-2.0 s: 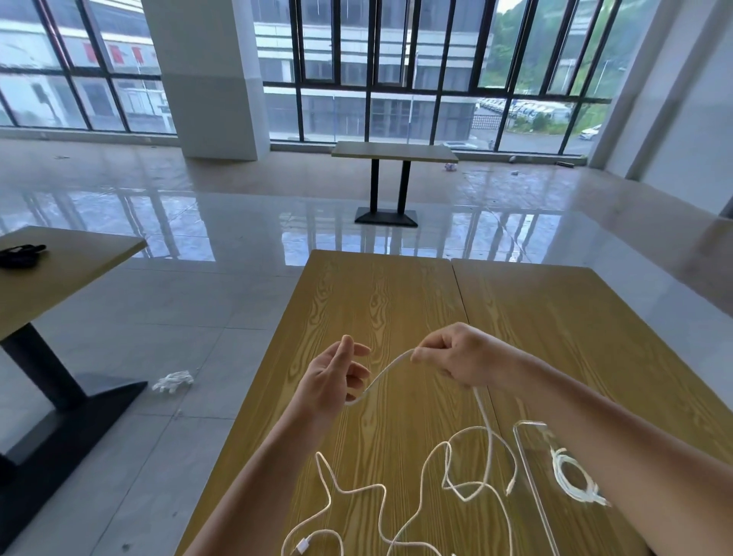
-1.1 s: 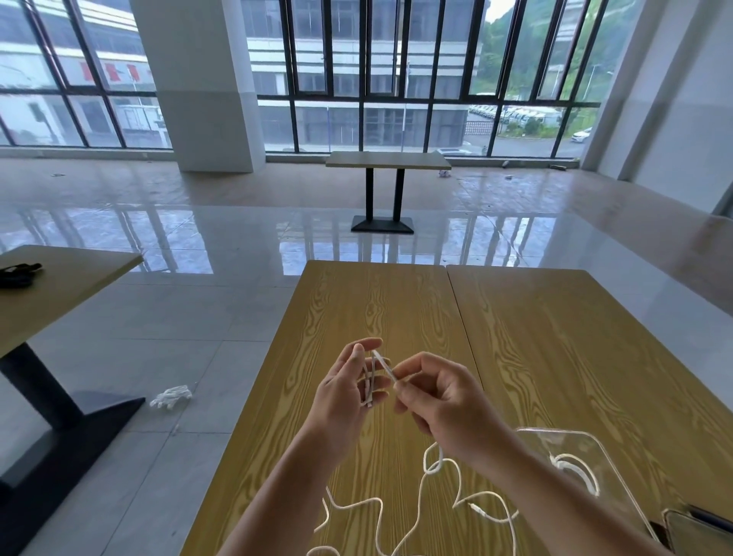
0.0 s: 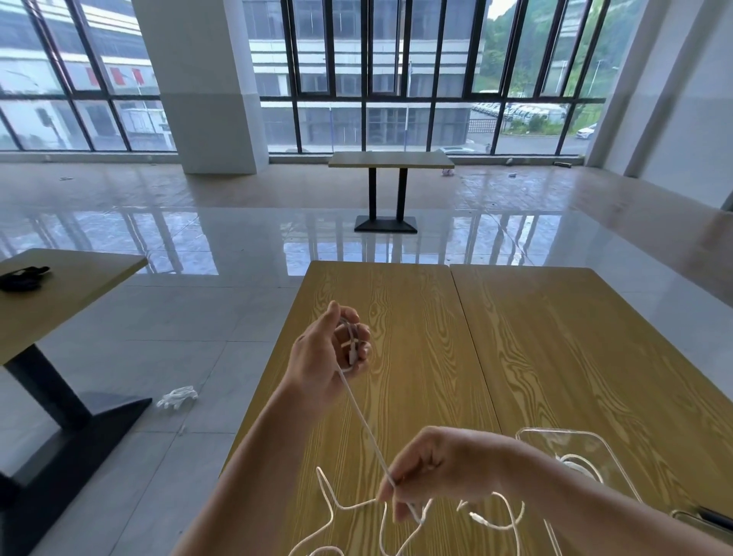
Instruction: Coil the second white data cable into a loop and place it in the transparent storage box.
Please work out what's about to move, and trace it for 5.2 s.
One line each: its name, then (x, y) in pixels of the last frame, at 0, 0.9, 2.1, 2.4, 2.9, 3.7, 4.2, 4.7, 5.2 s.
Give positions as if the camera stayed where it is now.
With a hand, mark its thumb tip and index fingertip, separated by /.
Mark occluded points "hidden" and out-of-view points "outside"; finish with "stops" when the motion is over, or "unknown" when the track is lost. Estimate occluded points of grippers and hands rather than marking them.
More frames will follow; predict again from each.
grey-white data cable: (364, 418) (381, 376) (384, 413) (376, 415) (378, 440) (397, 430) (409, 423) (430, 446) (434, 463)
left hand: (339, 305)/(361, 323) (370, 346)/(386, 360) (357, 326)/(372, 342) (382, 341)/(395, 362) (395, 381)/(400, 406) (407, 383)/(419, 405) (426, 377)/(417, 398) (427, 396)/(424, 406) (425, 401)/(425, 410)
right hand: (394, 484)/(377, 491) (416, 357)/(406, 369) (420, 459)/(404, 469) (433, 472)/(430, 486) (441, 435)/(452, 453) (430, 411)/(418, 414) (416, 427)/(413, 429) (457, 452)/(452, 445) outside

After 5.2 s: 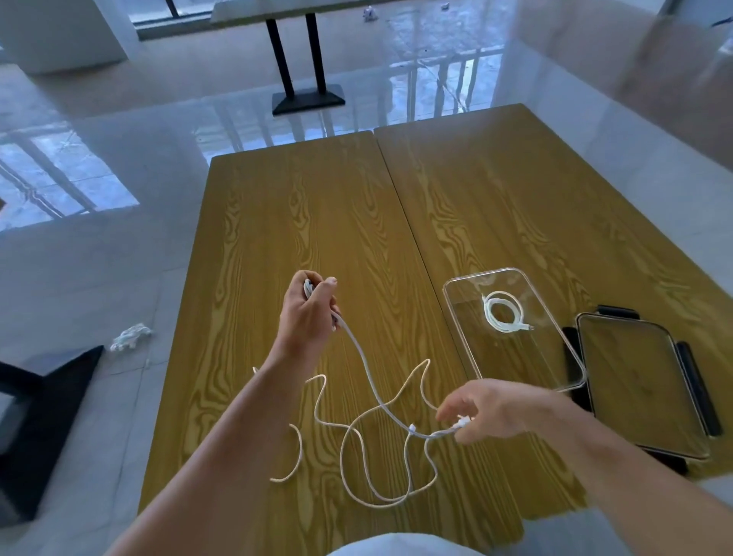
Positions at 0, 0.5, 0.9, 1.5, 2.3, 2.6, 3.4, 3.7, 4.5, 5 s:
grey-white data cable: (350, 337) (338, 337) (338, 343) (344, 351) (321, 341) (308, 320) (291, 312) (290, 305) (286, 305) (281, 289)
left hand: (328, 281)/(327, 290) (319, 291)/(312, 302) (323, 304)/(314, 316) (335, 329)/(330, 325) (328, 316)/(325, 305) (314, 284)/(316, 287) (302, 273)/(305, 284) (297, 280)/(302, 280) (288, 273)/(292, 280) (283, 251)/(297, 263)
right hand: (455, 438)/(434, 417) (438, 410)/(436, 398) (422, 381)/(400, 352) (402, 361)/(383, 365) (398, 339)/(388, 332) (320, 358)/(308, 380) (321, 354)/(323, 371) (321, 343)/(321, 353) (348, 292)/(349, 309) (310, 290)/(284, 287)

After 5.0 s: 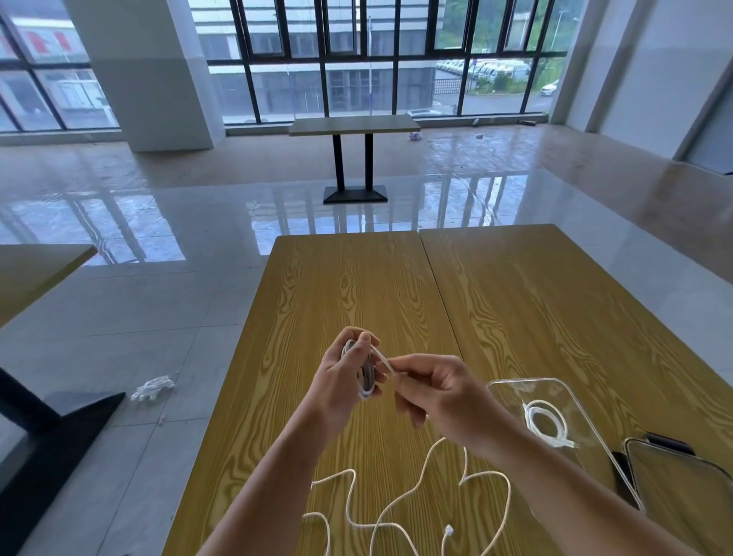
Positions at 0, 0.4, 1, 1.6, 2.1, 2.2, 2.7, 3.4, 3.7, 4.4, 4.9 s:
grey-white data cable: (365, 370) (367, 371) (364, 362) (384, 370) (383, 386) (385, 391) (383, 406) (401, 380) (408, 382) (430, 370) (455, 402)
left hand: (368, 336)/(379, 349) (382, 342)/(383, 356) (365, 341)/(371, 330) (380, 354)/(394, 350) (389, 369)/(399, 368) (394, 367)/(403, 373) (392, 348)/(422, 386) (411, 396)/(400, 389) (415, 417)/(410, 402) (399, 397)/(410, 387) (433, 387)/(430, 381)
right hand: (393, 375)/(371, 369) (379, 386)/(357, 366) (410, 390)/(422, 397) (415, 371)/(413, 364) (397, 409)/(386, 390) (395, 420)/(388, 385) (383, 400)/(389, 362) (403, 370)/(411, 361) (418, 366)/(424, 368) (455, 364)/(456, 369) (468, 389)/(480, 389)

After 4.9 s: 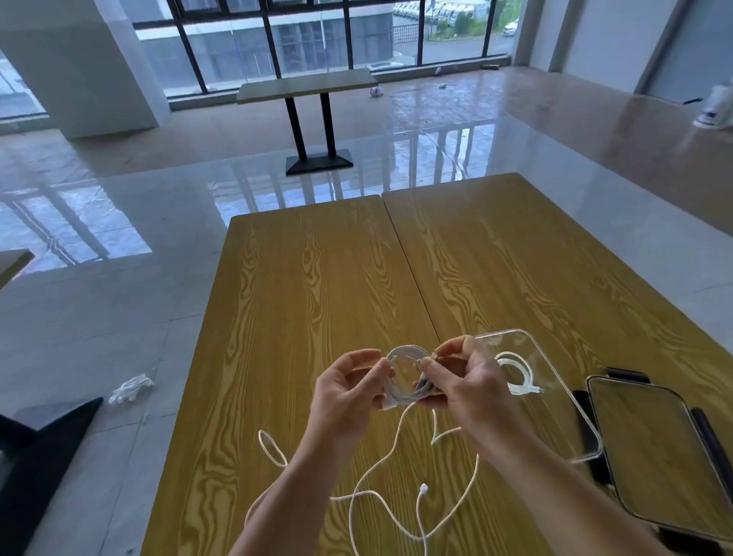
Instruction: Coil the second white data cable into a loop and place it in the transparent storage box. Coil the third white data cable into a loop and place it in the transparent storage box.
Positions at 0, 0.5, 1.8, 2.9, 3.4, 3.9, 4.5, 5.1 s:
grey-white data cable: (409, 374) (474, 392) (488, 386) (478, 382) stops
thin white data cable: (366, 487) (366, 487) (366, 487) (366, 487) (366, 487) (366, 487) (366, 487) (374, 470)
left hand: (385, 362)/(383, 356) (464, 374)/(462, 374) (485, 370)/(484, 372) (500, 338)/(481, 360) (450, 331)/(456, 347) (368, 384)/(380, 391) (217, 501)/(237, 503) (252, 535)/(260, 528)
right hand: (421, 359)/(434, 358) (494, 387)/(496, 376) (491, 397)/(498, 395) (498, 389)/(488, 387) (528, 376)/(508, 376) (495, 377)/(476, 378) (412, 423)/(394, 432) (319, 501)/(312, 512)

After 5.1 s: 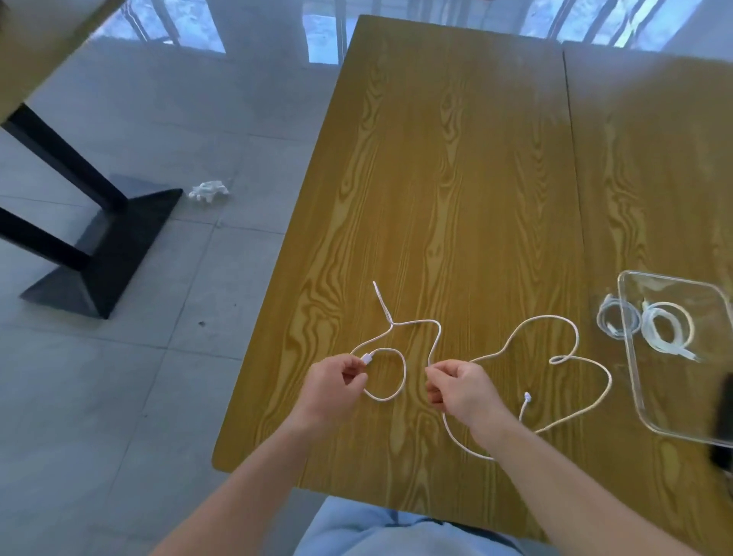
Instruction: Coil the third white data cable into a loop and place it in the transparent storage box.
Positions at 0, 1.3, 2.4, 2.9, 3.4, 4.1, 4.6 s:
thin white data cable: (475, 361) (477, 359) (462, 371) (440, 366) (439, 343) (432, 333) (403, 332)
left hand: (361, 374)/(368, 371) (366, 292)/(374, 294) (424, 304)/(439, 307) (421, 271)/(439, 270) (399, 194)/(421, 191) (412, 222)/(420, 231) (390, 217)/(413, 216)
right hand: (431, 372)/(422, 378) (432, 371)/(423, 368) (484, 203)/(486, 229) (485, 180)/(470, 200) (496, 217)/(482, 217) (431, 256)/(420, 244) (403, 268)/(375, 269)

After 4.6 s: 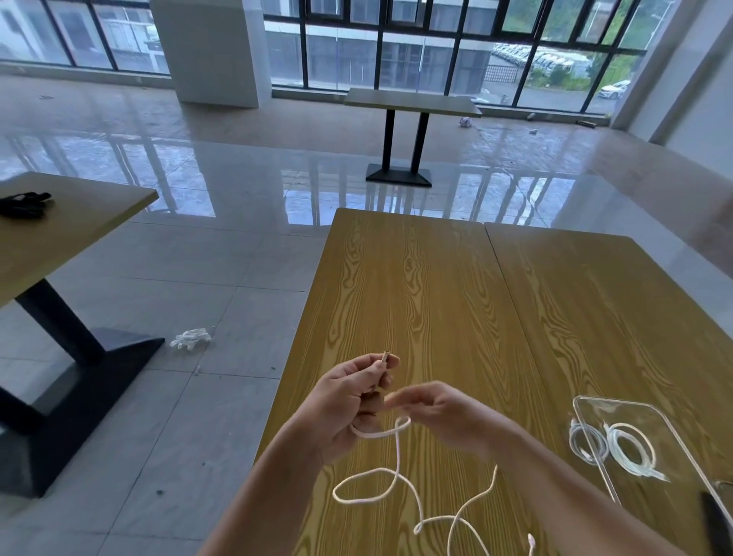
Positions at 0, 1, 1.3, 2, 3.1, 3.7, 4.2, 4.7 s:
thin white data cable: (396, 475) (426, 440) (422, 466) (380, 424) (441, 312) (396, 364) (360, 388) (371, 354)
left hand: (384, 368)/(401, 367) (347, 342)/(373, 353) (345, 343)/(370, 340) (286, 303)/(308, 311) (349, 325)/(376, 349) (318, 319)/(350, 316) (283, 324)/(301, 321) (360, 295)/(396, 320)
right hand: (396, 408)/(374, 411) (423, 354)/(409, 350) (405, 368)/(394, 372) (393, 429)/(379, 437) (454, 310)/(448, 323) (427, 373)/(429, 396) (399, 403)/(395, 418) (395, 323)/(389, 340)

